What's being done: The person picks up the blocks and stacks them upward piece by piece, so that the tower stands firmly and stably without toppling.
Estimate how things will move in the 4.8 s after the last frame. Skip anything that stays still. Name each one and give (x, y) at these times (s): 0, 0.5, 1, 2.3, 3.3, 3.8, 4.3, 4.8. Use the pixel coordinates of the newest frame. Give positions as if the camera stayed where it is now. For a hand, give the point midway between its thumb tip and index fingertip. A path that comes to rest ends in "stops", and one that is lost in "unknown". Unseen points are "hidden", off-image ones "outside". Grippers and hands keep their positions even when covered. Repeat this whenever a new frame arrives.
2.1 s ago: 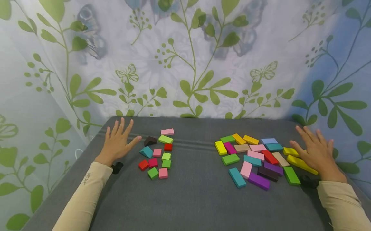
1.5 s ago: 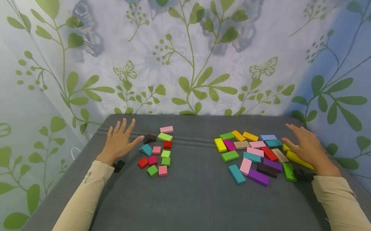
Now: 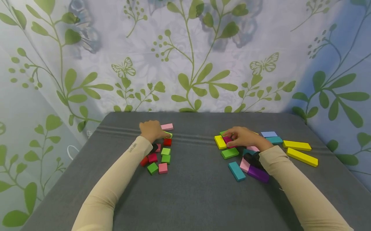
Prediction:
light green rectangular block: (169, 134) (170, 135) (181, 140) (183, 155) stops
short yellow rectangular block: (220, 142) (220, 142) (213, 146) (194, 156) stops
left hand: (166, 134) (169, 135) (181, 141) (184, 157) (185, 157) (181, 144) (173, 126) (171, 129)
right hand: (228, 141) (224, 142) (216, 146) (200, 158) (201, 155) (221, 145) (234, 152) (233, 154)

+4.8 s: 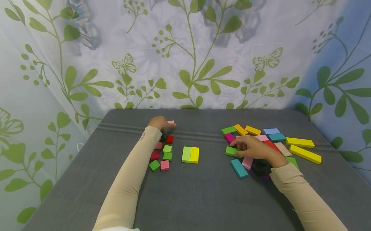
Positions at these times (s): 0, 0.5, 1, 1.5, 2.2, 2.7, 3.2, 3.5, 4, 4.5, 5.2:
pink rectangular block: (171, 123) (174, 123) (180, 127) (183, 128) (199, 140) (206, 156) (203, 156) stops
green rectangular block: (232, 151) (232, 152) (234, 154) (234, 153) (233, 153) (223, 156) (215, 158) (213, 157) stops
left hand: (172, 126) (173, 125) (181, 126) (184, 129) (201, 142) (207, 157) (204, 158) (204, 156) (204, 157) (204, 153) (188, 139)
right hand: (235, 152) (234, 151) (242, 154) (236, 154) (236, 154) (225, 158) (219, 159) (217, 158) (215, 157) (218, 155) (235, 166)

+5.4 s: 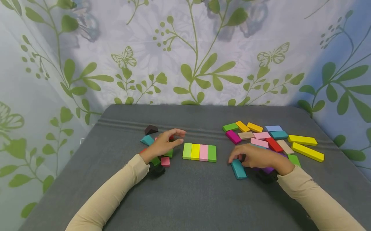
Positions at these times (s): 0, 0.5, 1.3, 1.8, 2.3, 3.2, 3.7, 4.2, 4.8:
teal rectangular block: (238, 169) (223, 148) (203, 139) (199, 140) (193, 140) stops
magenta rectangular block: (233, 137) (233, 137) (233, 137) (233, 137) (233, 137) (233, 137) (231, 136) (220, 138) (213, 140)
left hand: (187, 138) (187, 149) (187, 152) (187, 152) (186, 151) (186, 148) (188, 145) stops
right hand: (238, 166) (230, 149) (211, 140) (208, 140) (203, 140) (229, 127) (235, 134) (228, 139) (222, 141)

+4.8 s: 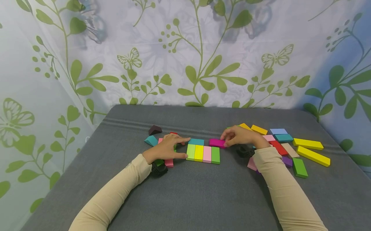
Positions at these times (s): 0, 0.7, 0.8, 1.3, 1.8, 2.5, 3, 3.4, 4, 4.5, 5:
pink rectangular block: (252, 164) (252, 164) (252, 164) (252, 164) (252, 164) (238, 167) (222, 171) (210, 170) (196, 166) stops
right hand: (226, 144) (221, 145) (221, 145) (226, 142) (252, 154) (245, 167) (233, 172) (220, 172) (206, 169) (204, 167) (209, 166)

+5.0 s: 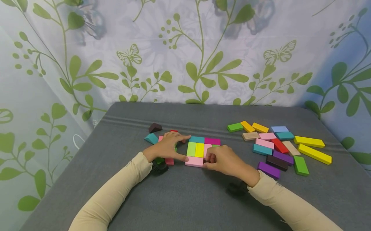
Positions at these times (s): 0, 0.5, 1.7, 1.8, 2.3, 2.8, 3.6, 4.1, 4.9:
purple rectangular block: (270, 170) (270, 170) (252, 176) (246, 173) (224, 169) (215, 166) (212, 164) stops
teal rectangular block: (263, 150) (263, 150) (263, 150) (263, 150) (263, 150) (263, 150) (263, 150) (258, 148) (243, 151)
right hand: (209, 165) (241, 160) (256, 174) (253, 173) (235, 172) (225, 169) (226, 164) (257, 149) (247, 152)

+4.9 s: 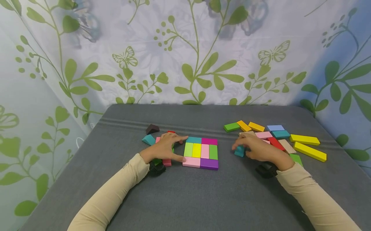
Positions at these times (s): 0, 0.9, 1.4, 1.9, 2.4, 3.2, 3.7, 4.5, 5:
teal rectangular block: (239, 151) (230, 145) (207, 147) (194, 149) stops
green rectangular block: (231, 127) (231, 127) (231, 127) (231, 127) (231, 127) (228, 132) (225, 136) (210, 149) (210, 150)
right hand: (243, 151) (236, 147) (214, 149) (200, 151) (205, 140) (228, 133) (229, 138) (215, 149) (214, 150)

